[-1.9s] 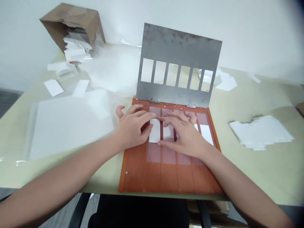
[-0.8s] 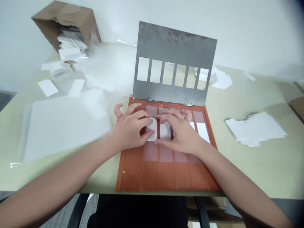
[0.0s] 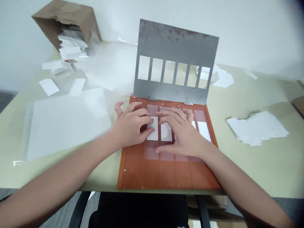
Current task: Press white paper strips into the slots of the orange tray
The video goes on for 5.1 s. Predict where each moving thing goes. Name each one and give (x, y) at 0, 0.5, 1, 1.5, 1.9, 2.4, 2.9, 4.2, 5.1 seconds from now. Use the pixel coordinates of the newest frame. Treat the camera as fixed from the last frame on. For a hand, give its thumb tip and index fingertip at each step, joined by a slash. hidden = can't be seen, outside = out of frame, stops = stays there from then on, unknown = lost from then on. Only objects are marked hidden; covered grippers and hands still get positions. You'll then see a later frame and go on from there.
left hand: (151, 127)/(151, 125) (142, 128)/(150, 128) (147, 135)/(152, 126) (153, 150)/(152, 123) (152, 150)/(152, 124) (153, 150)/(153, 122) (153, 149)/(154, 123) (150, 138)/(156, 113) (151, 138)/(157, 114)
right hand: (154, 150)/(158, 127) (157, 142)/(156, 138) (158, 158)/(155, 137) (155, 139)/(157, 127) (155, 138)/(157, 127) (155, 138)/(157, 128) (155, 139)/(157, 127) (154, 140)/(155, 119) (154, 138)/(156, 120)

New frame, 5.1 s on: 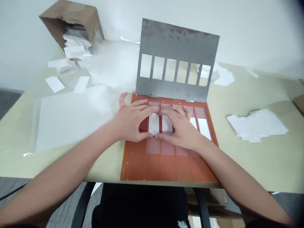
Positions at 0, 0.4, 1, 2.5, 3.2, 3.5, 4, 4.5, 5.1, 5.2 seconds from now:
left hand: (152, 133)/(158, 111) (152, 133)/(155, 119) (152, 152)/(155, 122) (154, 132)/(154, 122) (152, 131)/(154, 119) (151, 130)/(154, 115) (167, 158)/(161, 135) (171, 163)/(159, 133) stops
right hand: (156, 134)/(157, 116) (156, 135)/(157, 118) (156, 139)/(158, 135) (159, 123)/(158, 126) (159, 120)/(159, 124) (159, 120)/(160, 125) (160, 119)/(159, 123) (159, 120)/(159, 124) (159, 120)/(153, 111) (159, 120)/(153, 110)

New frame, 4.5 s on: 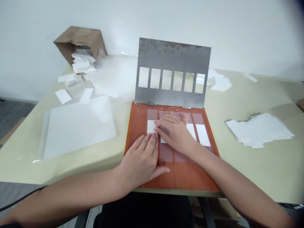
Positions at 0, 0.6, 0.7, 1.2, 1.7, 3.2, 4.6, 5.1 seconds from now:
left hand: (170, 170)/(158, 140) (171, 170)/(158, 139) (172, 170)/(158, 139) (172, 170)/(158, 139) (172, 173)/(158, 141) (173, 178)/(157, 145) (170, 163)/(155, 145) (155, 140)/(156, 122)
right hand: (158, 127)/(158, 131) (157, 127)/(152, 118) (157, 127)/(152, 118) (159, 125)/(154, 122) (160, 131)/(153, 132) (160, 131)/(152, 134) (173, 133)/(156, 125) (175, 128)/(163, 125)

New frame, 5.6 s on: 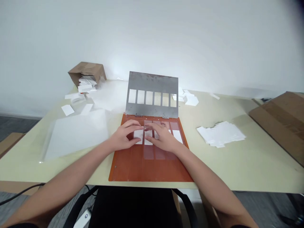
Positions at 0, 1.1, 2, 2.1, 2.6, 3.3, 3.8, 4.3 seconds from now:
white paper strip with clear film: (139, 136) (202, 132) hidden hidden hidden hidden hidden hidden
left hand: (140, 138)/(144, 129) (143, 130)/(146, 129) (137, 135)/(148, 128) (137, 135)/(148, 128) (137, 135)/(147, 125) (140, 134)/(148, 132) (148, 139)/(147, 133) (148, 139)/(149, 133)
right hand: (146, 136)/(144, 127) (196, 130)/(197, 122) (152, 142)/(153, 133) stops

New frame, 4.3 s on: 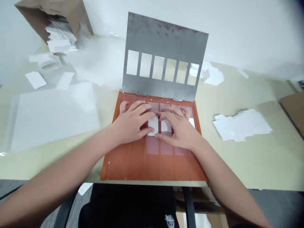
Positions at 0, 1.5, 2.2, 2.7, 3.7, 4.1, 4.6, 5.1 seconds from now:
left hand: (151, 128)/(153, 119) (155, 134)/(153, 125) (149, 130)/(149, 128) (150, 130)/(152, 124) (172, 166)/(158, 133) (174, 167)/(158, 134) (174, 170)/(158, 133) (173, 170)/(158, 135)
right hand: (156, 135)/(160, 123) (157, 128)/(157, 125) (158, 121)/(159, 124) (158, 121)/(159, 123) (158, 120)/(155, 117) (158, 121)/(153, 110) (159, 120)/(155, 121) (160, 123)/(152, 127)

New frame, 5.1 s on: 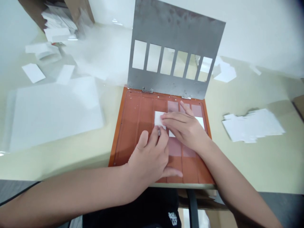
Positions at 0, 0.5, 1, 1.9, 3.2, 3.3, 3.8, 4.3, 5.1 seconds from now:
white paper strip with clear film: (160, 122) (160, 121) (160, 121) (160, 121) (165, 122) (169, 118) (205, 111) hidden hidden
left hand: (181, 172)/(165, 134) (183, 173)/(164, 138) (181, 174)/(165, 136) (180, 172)/(164, 138) (168, 126)/(173, 111) (174, 119)/(177, 107) (179, 114)/(181, 98) (167, 118)/(171, 116) (161, 117)/(170, 118)
right hand: (169, 122)/(159, 126) (169, 122)/(158, 125) (170, 122)/(160, 125) (173, 128)/(158, 124) (192, 114)/(192, 103) (190, 119)/(191, 105) (213, 112)/(211, 103) (213, 111)/(211, 103) (177, 137)/(182, 121)

